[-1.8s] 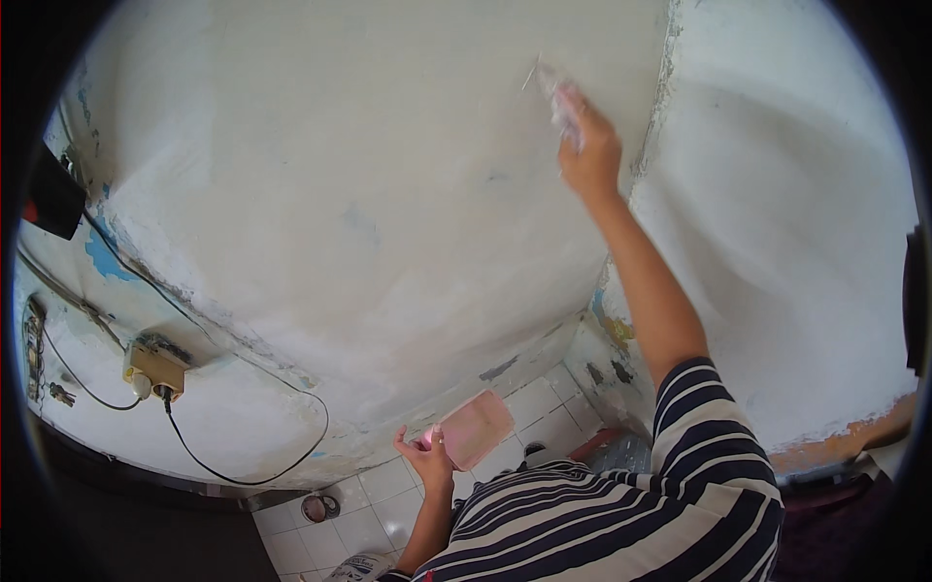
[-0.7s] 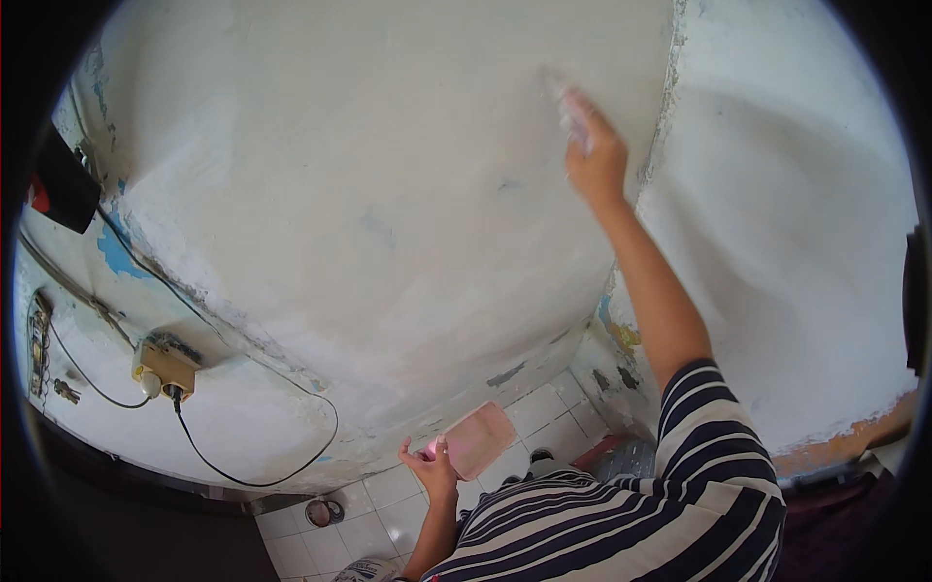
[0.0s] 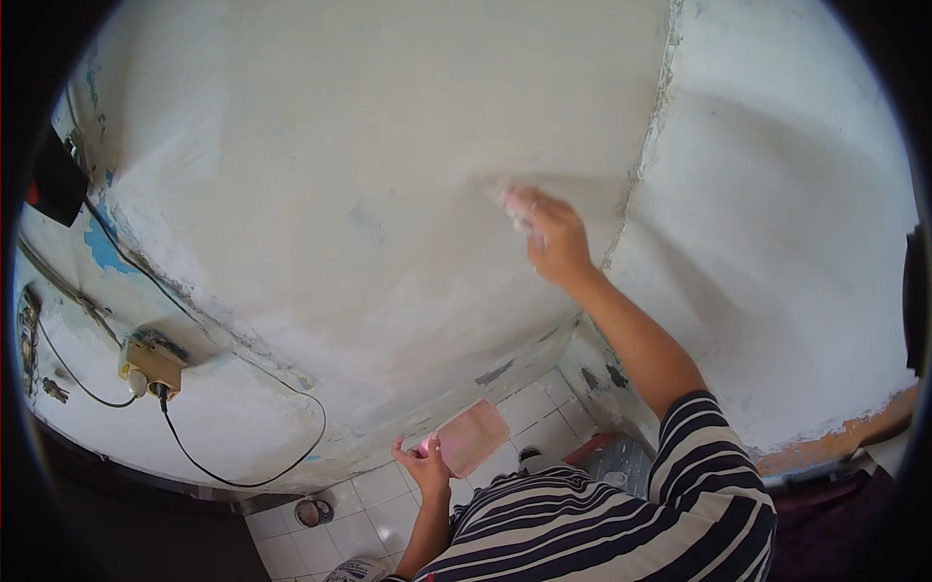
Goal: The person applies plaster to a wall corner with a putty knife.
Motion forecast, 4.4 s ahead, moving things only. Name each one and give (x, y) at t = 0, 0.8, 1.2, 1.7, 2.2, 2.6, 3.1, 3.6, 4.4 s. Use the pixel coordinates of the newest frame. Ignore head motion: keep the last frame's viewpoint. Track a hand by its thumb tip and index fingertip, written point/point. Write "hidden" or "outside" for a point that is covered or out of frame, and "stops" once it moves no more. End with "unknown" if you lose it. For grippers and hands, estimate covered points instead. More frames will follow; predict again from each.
plaster-covered red putty scraper: (510, 202) (592, 109) (481, 233) (535, 163) (565, 116) (578, 177) (490, 276) (483, 291) (561, 210)
right hand: (541, 222)/(508, 194) (594, 129)/(586, 97) (516, 243)/(493, 220) (547, 197)/(533, 161) (565, 141)/(562, 103) (571, 200)/(572, 159) (511, 299)/(490, 271) (507, 306)/(489, 283) (557, 223)/(554, 189)

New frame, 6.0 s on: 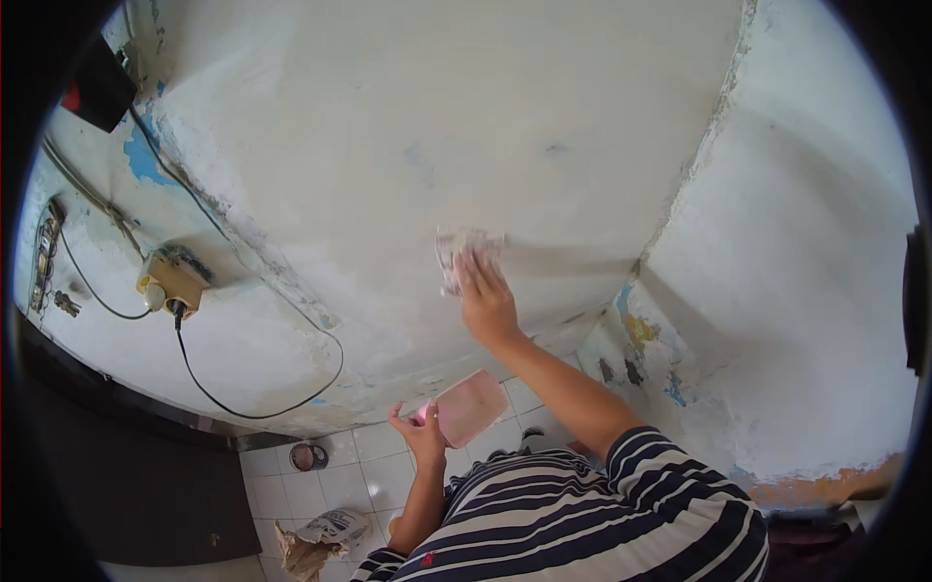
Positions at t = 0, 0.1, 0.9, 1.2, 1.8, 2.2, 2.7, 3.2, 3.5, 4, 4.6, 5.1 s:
pink plastic container: (467, 407) (464, 409) (461, 411) (465, 408) (467, 406) (468, 407) (466, 409) (462, 409) (464, 414) (484, 387) (515, 374) (514, 376)
plaster-covered red putty scraper: (469, 259) (468, 269) (577, 122) (473, 235) (502, 186) (589, 157) (461, 298) (450, 259) (554, 220) (560, 207) (620, 23) outside
left hand: (431, 404)/(399, 404) (428, 404)/(396, 404) (427, 406)/(395, 406) (430, 401)/(398, 401) (432, 399)/(399, 399) (435, 400)/(401, 400) (432, 402)/(398, 402) (431, 402)/(399, 402) (430, 404)/(400, 407) (450, 379)/(419, 381) (482, 367)/(449, 373) (481, 369)/(449, 375)
right hand: (476, 273)/(469, 245) (489, 300)/(477, 271) (577, 155)/(587, 110) (485, 256)/(476, 227) (501, 223)/(497, 189) (586, 174)/(590, 131) (481, 322)/(464, 297) (455, 288)/(439, 262) (552, 246)/(552, 211) (561, 233)/(553, 209) (624, 62)/(620, 23) (676, 3)/outside

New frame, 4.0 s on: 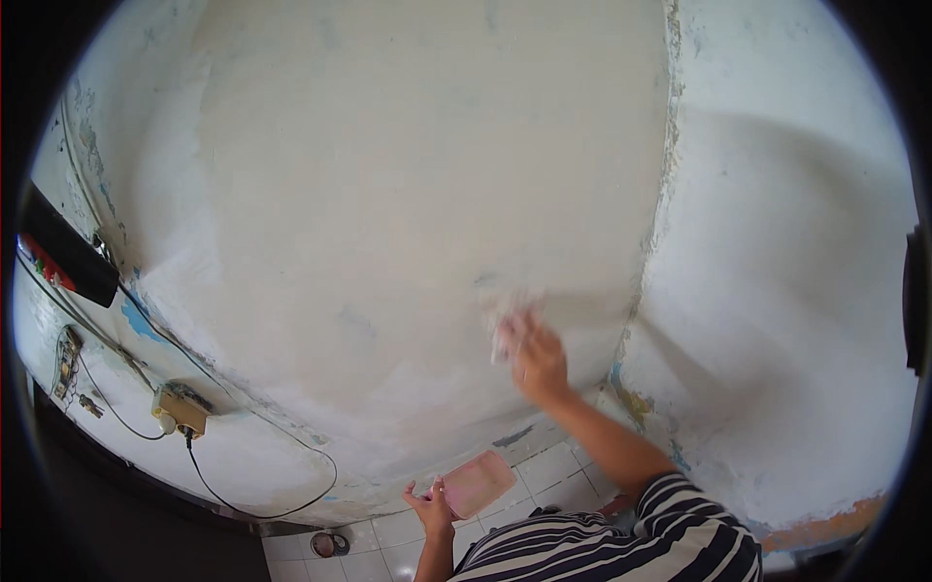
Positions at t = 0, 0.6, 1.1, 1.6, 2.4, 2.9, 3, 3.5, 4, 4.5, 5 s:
pink plastic container: (475, 485) (504, 469) (503, 472) (510, 466) (496, 469) (495, 466) (494, 466) (488, 474) (481, 460) (465, 428) (440, 452)
plaster-covered red putty scraper: (511, 323) (525, 123) (569, 71) (435, 360) (424, 256) (403, 336) (394, 348) (373, 256) (466, 359) (486, 443) (514, 471)
left hand: (440, 480)/(413, 482) (470, 467)/(441, 473) (469, 469)/(442, 475) (475, 462)/(447, 467) (462, 469)/(436, 477) (462, 466)/(436, 475) (460, 467)/(435, 477) (455, 473)/(427, 483) (442, 466)/(417, 476) (428, 446)/(407, 458) (406, 467)/(383, 472)
right hand: (516, 347)/(502, 328) (540, 165)/(521, 127) (575, 78)/(561, 43) (465, 368)/(430, 362) (452, 267)/(418, 259) (420, 363)/(390, 351) (418, 362)/(386, 357) (394, 284)/(361, 266) (489, 353)/(474, 338) (515, 454)/(488, 440) (542, 475)/(517, 470)

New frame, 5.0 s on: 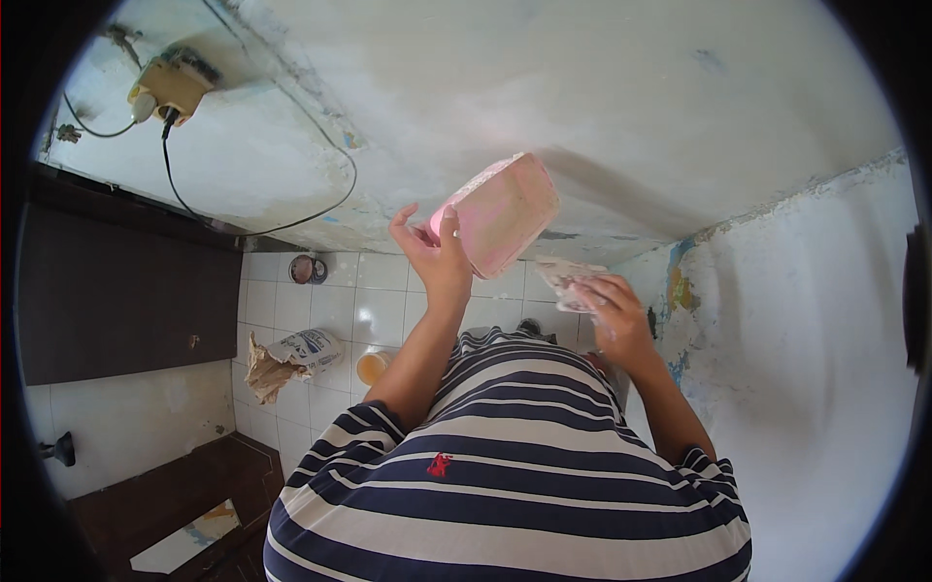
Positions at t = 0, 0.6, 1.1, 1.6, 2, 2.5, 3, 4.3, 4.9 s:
pink plastic container: (498, 212) (469, 242) (404, 224) (415, 243) (415, 249) (417, 245) (420, 254) (411, 262) (415, 261)
plaster-covered red putty scraper: (572, 284) (488, 267) (556, 260) (497, 256) (477, 276) (465, 301) (502, 285) (530, 272) (503, 299)
left hand: (450, 211)/(415, 206) (426, 224)/(400, 219) (363, 221)/(337, 218) (403, 250)/(358, 226) (415, 266)/(361, 241) (423, 268)/(367, 243) (413, 270)/(353, 240) (414, 293)/(346, 267) (414, 289)/(349, 267)
right hand: (596, 308)/(578, 287) (512, 301)/(492, 276) (563, 284)/(569, 258) (516, 264)/(505, 242) (495, 283)/(483, 261) (485, 304)/(474, 279) (516, 283)/(511, 262) (544, 266)/(537, 232) (518, 285)/(505, 256)

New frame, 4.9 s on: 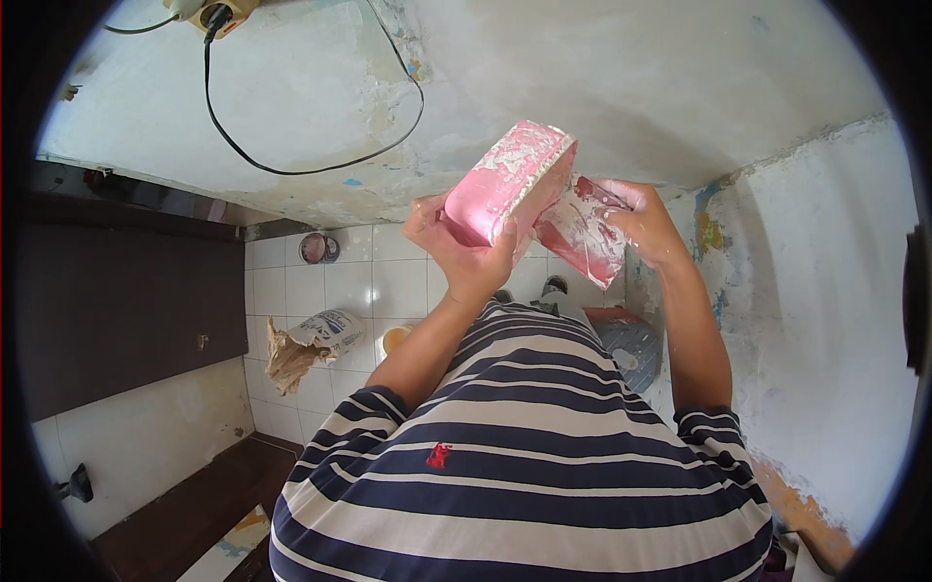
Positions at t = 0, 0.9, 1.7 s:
plaster-covered red putty scraper: (587, 231) (612, 201) (562, 205)
right hand: (603, 215)/(583, 189) (628, 193)/(623, 155) (580, 207)/(548, 189)

